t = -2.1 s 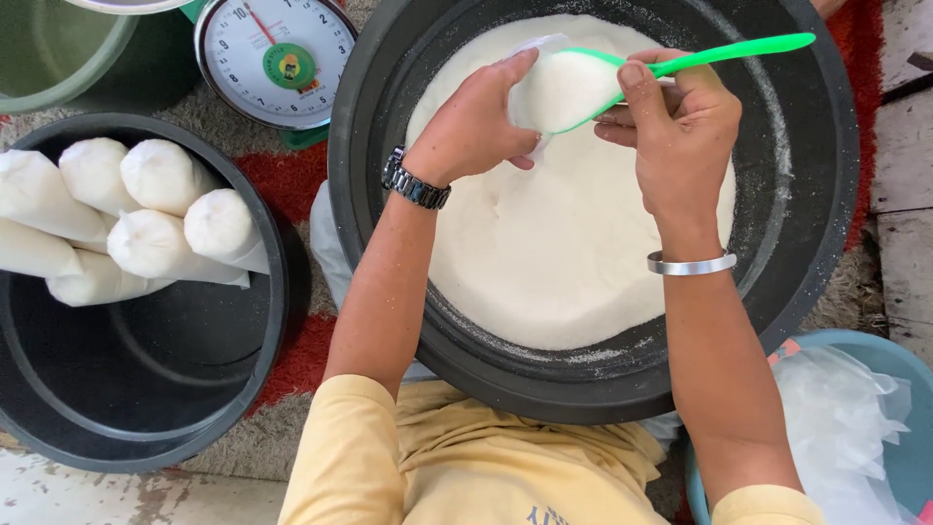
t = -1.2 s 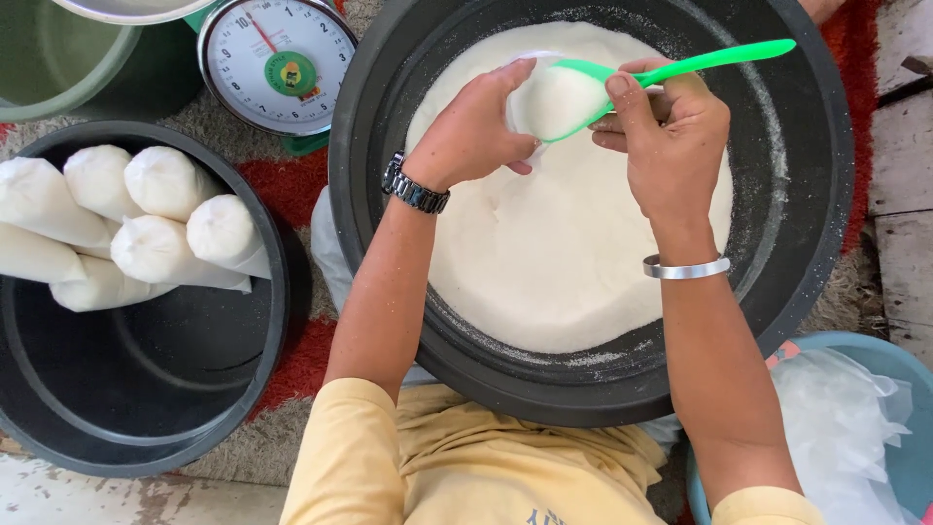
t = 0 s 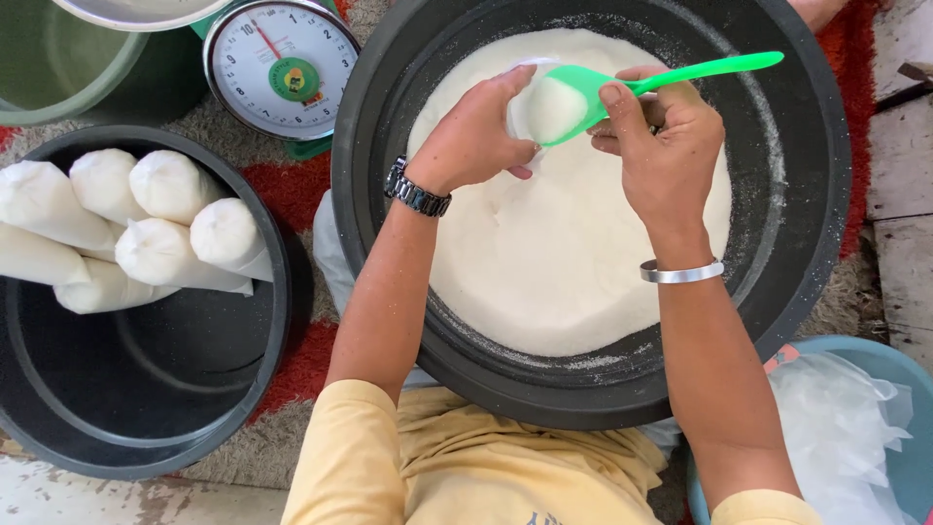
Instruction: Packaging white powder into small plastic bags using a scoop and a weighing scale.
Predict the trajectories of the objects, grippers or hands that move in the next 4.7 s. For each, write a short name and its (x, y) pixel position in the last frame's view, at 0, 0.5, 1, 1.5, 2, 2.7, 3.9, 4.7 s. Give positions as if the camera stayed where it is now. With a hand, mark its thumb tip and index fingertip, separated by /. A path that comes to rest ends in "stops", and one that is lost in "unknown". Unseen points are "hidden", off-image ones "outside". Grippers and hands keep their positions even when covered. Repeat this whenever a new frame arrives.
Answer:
green plastic scoop: (612, 88) (611, 88) (608, 89) (607, 87) (609, 87) (643, 129) (652, 123) (627, 89)
right hand: (603, 91)/(615, 83) (602, 95)/(616, 81) (599, 96)/(613, 80) (592, 98)/(607, 77) (598, 97)/(613, 73) (650, 122)/(648, 117) (657, 115)/(648, 112) (632, 82)/(634, 70)

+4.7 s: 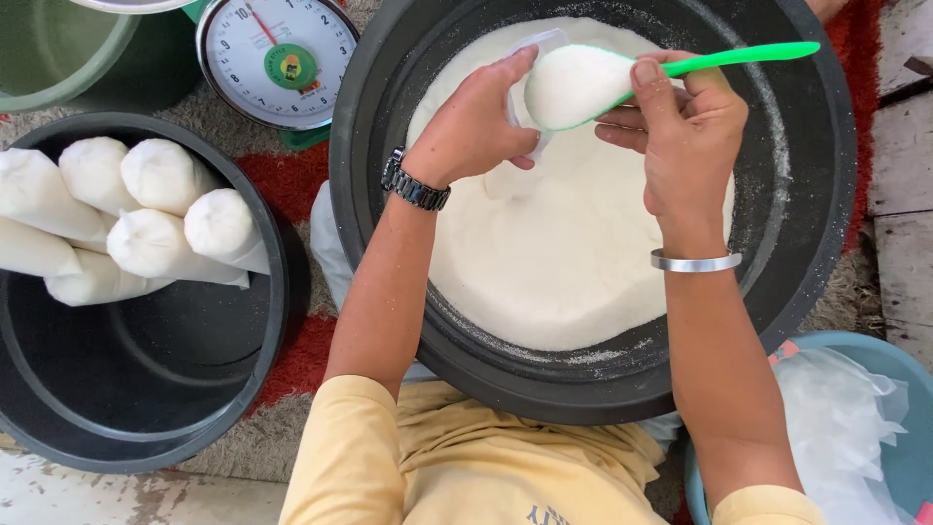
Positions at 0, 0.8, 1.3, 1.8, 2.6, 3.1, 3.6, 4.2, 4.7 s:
right hand: (642, 71)/(643, 60) (634, 74)/(635, 63) (633, 74)/(635, 62) (628, 75)/(634, 62) (624, 78)/(631, 65) stops

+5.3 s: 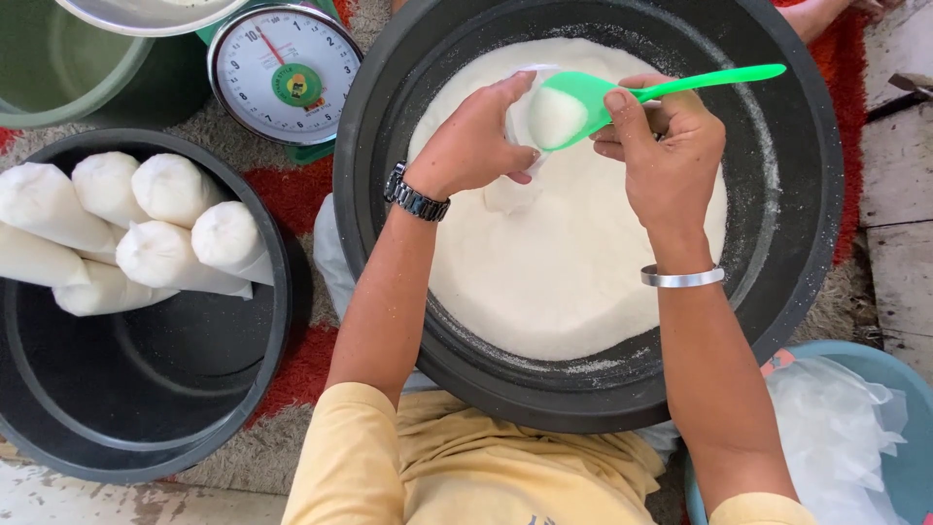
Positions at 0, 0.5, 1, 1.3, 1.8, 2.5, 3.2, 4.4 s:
green plastic scoop: (615, 95) (618, 92) (615, 91) (613, 90) (626, 86) (647, 142) (576, 193) (675, 103)
small clear plastic bag: (519, 122) (520, 122) (520, 123) (521, 122) (529, 123) (538, 123) (539, 127) (532, 120)
right hand: (611, 98)/(621, 88) (614, 95)/(625, 82) (607, 98)/(619, 84) (603, 100)/(618, 84) (623, 93)/(637, 67) (648, 135)/(648, 135) (566, 211)/(564, 212) (691, 93)/(683, 88)

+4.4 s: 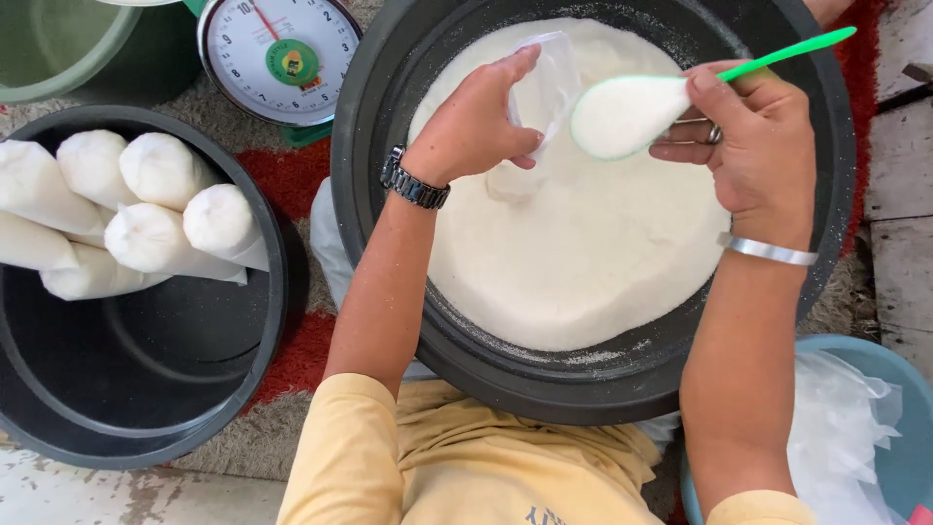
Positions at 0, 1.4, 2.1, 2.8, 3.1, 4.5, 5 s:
green plastic scoop: (685, 90) (631, 78) (628, 79) stops
right hand: (702, 80)/(693, 75) (630, 76)/(633, 63) (628, 78)/(630, 66) (623, 83)/(629, 70) (623, 81)/(630, 68) (620, 84)/(629, 70) (618, 87)/(628, 71)

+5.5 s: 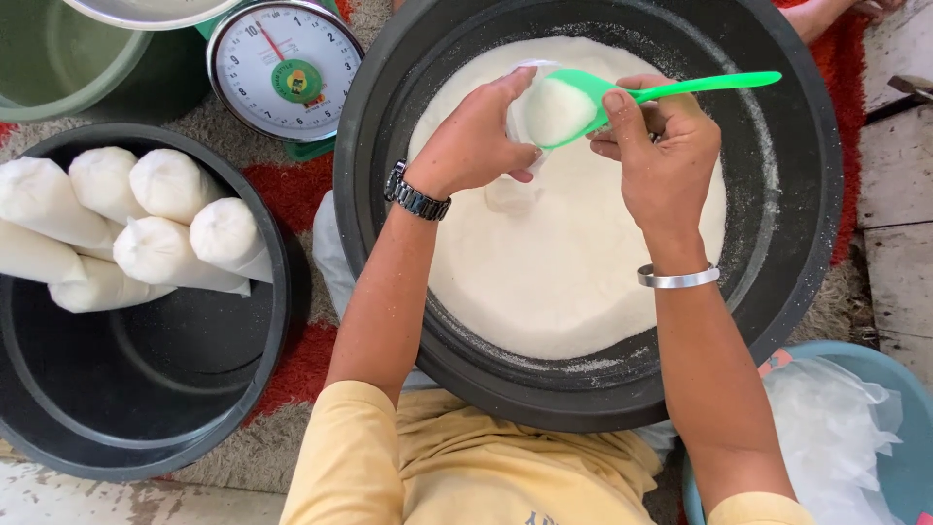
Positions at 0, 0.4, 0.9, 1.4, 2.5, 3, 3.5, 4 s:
green plastic scoop: (614, 95) (614, 94) (613, 95) (612, 96) (607, 96) (605, 96) (648, 84) (574, 169)
right hand: (609, 100)/(619, 86) (609, 100)/(617, 85) (608, 101)/(618, 87) (603, 103)/(615, 89) (600, 105)/(612, 88) (593, 107)/(607, 85) (638, 90)/(653, 67) (571, 186)/(550, 123)

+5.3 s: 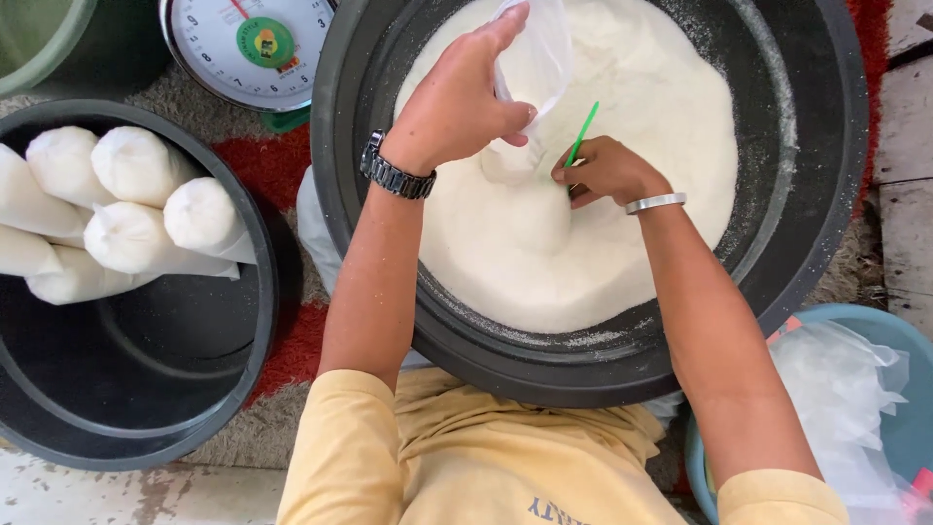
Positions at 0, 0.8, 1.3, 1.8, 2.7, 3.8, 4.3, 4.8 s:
green plastic scoop: (570, 157) (672, 82) (668, 35) (627, 41) stops
small clear plastic bag: (531, 80) (526, 70) (515, 75) (504, 78) stops
right hand: (559, 178)/(556, 177) (677, 73)/(670, 64) (683, 24)/(679, 15) (627, 38)/(633, 24) (623, 40)/(631, 25) (619, 43)/(627, 27) stops

